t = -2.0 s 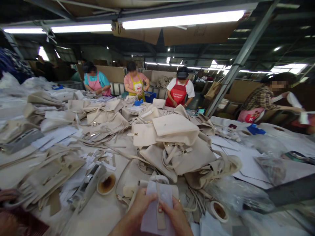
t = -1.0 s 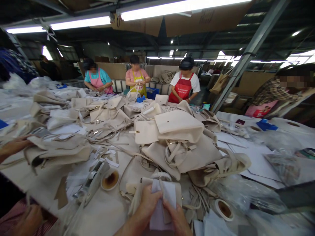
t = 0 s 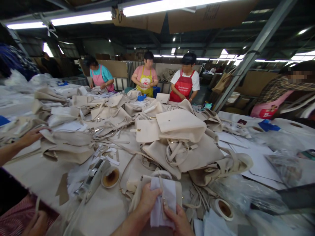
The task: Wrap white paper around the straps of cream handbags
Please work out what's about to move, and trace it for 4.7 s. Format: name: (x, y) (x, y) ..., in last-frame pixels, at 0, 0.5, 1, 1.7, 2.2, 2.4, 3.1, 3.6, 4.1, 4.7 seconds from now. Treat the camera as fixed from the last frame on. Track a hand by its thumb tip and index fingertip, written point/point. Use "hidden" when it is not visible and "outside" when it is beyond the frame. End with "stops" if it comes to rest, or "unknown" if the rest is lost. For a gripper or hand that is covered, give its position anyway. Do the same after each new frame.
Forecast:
cream handbag: (158, 208) (160, 208) (161, 206) (162, 206) (160, 202) (161, 201) (159, 208) (160, 202) (156, 200) (159, 200)
white paper sheet: (163, 203) (165, 202) (165, 201) (167, 202) (165, 199) (160, 197) (160, 196) (158, 192) (159, 189) (164, 194)
left hand: (162, 192)/(164, 188) (163, 184)/(163, 185) (160, 178)/(160, 186) (160, 179)/(161, 185) (164, 186)/(163, 183) (164, 184)/(162, 183) (159, 180)/(159, 181) (157, 176)/(157, 178) (157, 176)/(157, 176) (163, 180)/(162, 183)
right hand: (164, 206)/(162, 200) (175, 200)/(170, 197) unknown

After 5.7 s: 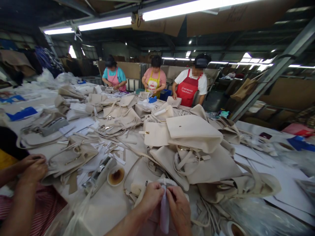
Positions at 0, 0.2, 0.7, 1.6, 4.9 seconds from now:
cream handbag: (162, 214) (163, 214) (164, 217) (163, 218) (167, 220)
white paper sheet: (164, 208) (164, 208) (161, 203) (163, 215) (162, 206)

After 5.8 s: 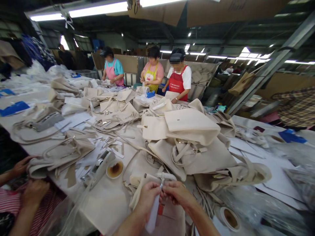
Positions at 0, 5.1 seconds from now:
cream handbag: (184, 127) (161, 189)
left hand: (163, 189)/(161, 190) (171, 232)/(159, 221)

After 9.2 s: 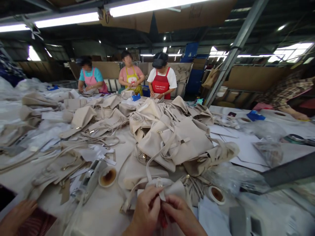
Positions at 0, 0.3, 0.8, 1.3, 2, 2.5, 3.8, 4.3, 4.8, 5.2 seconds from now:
cream handbag: (162, 211) (161, 212) (162, 215) (161, 215) (160, 215) (159, 215) (166, 204) (166, 201) (166, 204) (166, 207)
left hand: (159, 197)/(166, 195) (159, 195)/(154, 191) (159, 209)/(155, 206) (157, 203)/(158, 207) (163, 215)/(162, 203) (157, 201)/(153, 199) (162, 177)/(159, 184) (163, 182)/(160, 190) (164, 186)/(160, 189) (164, 190)/(160, 190)
right hand: (159, 203)/(160, 210) (158, 203)/(157, 205) (157, 202)/(159, 195) (161, 204)/(163, 203) (161, 209)/(162, 200) (157, 211)/(162, 208) (204, 196)/(199, 199) (214, 197)/(214, 197) (212, 232)/(210, 227) (213, 232)/(212, 224)

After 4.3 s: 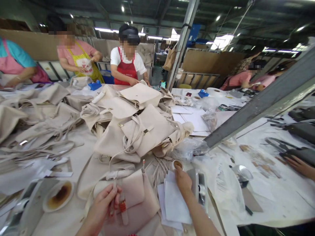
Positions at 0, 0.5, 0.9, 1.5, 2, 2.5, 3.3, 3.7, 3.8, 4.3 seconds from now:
cream handbag: (125, 203) (125, 207) (124, 210) (124, 211) (124, 212) (124, 211) (122, 213) (122, 215) (119, 214) (110, 220)
white paper sheet: hidden hidden hidden hidden hidden (170, 205) (173, 202) (171, 208) (168, 203) (127, 214)
left hand: (119, 186)/(120, 192) (120, 190)/(120, 192) (120, 194)/(120, 192) (120, 196)/(120, 193) (122, 196)/(121, 193) (121, 195)/(120, 193) (120, 196)/(119, 196) (118, 197)/(119, 195) (117, 199)/(119, 196) (109, 203)/(107, 206)
right hand: (176, 171)/(176, 170) (175, 200)/(174, 195) (175, 200)/(175, 192) (176, 201)/(175, 196) (177, 200)/(176, 199) (172, 198)/(171, 198) (175, 198)/(171, 196) (170, 195)/(170, 195) (171, 196)/(172, 195) (131, 207)/(136, 183)

